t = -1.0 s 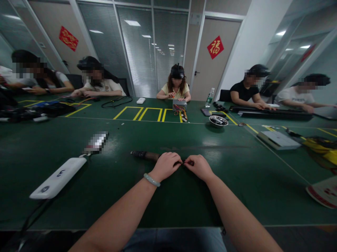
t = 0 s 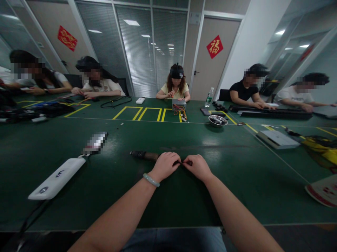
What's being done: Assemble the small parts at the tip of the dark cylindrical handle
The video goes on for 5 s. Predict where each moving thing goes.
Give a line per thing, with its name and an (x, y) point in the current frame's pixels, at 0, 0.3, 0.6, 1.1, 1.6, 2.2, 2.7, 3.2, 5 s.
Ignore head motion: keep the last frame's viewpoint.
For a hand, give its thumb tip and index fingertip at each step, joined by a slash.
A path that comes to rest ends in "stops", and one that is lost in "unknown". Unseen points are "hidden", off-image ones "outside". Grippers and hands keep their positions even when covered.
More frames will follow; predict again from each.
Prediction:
dark cylindrical handle with black cord: (154, 157) (154, 157) (154, 157) (154, 157) (154, 157) (154, 157) (154, 157) (154, 157) (272, 171)
right hand: (184, 164)/(185, 164) (184, 164)/(185, 164) (184, 164)/(185, 164) (185, 163)/(184, 163) (184, 163)/(183, 162) (183, 165)/(184, 162) (183, 163)/(184, 165) (182, 162)/(184, 164) (286, 177)/(304, 174)

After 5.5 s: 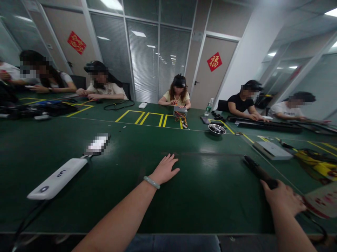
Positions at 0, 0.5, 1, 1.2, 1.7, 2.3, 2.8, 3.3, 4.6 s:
dark cylindrical handle with black cord: (261, 174) (261, 174) (205, 157) (178, 158) (161, 165) stops
left hand: (180, 169)/(179, 159) (180, 169)/(179, 159) (180, 170)/(175, 151) (182, 168)/(180, 150) (183, 165)/(183, 153) (186, 171)/(190, 164) (186, 172)/(190, 165) (183, 170)/(187, 164) (184, 169)/(186, 165)
right hand: (263, 180)/(277, 179) (267, 183)/(279, 185) (214, 166)/(217, 161) (189, 164)/(189, 157) (182, 173)/(183, 155) (206, 182)/(203, 181) (208, 179)/(205, 179) (201, 160)/(200, 161) (196, 166)/(195, 167)

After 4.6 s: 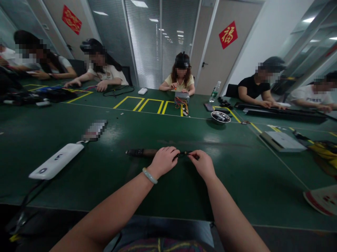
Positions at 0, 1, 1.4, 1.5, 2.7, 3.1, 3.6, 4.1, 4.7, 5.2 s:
right hand: (191, 156)/(190, 156) (185, 159)/(184, 158) (185, 159)/(184, 158) (184, 158)/(183, 158) (182, 157)/(181, 157) stops

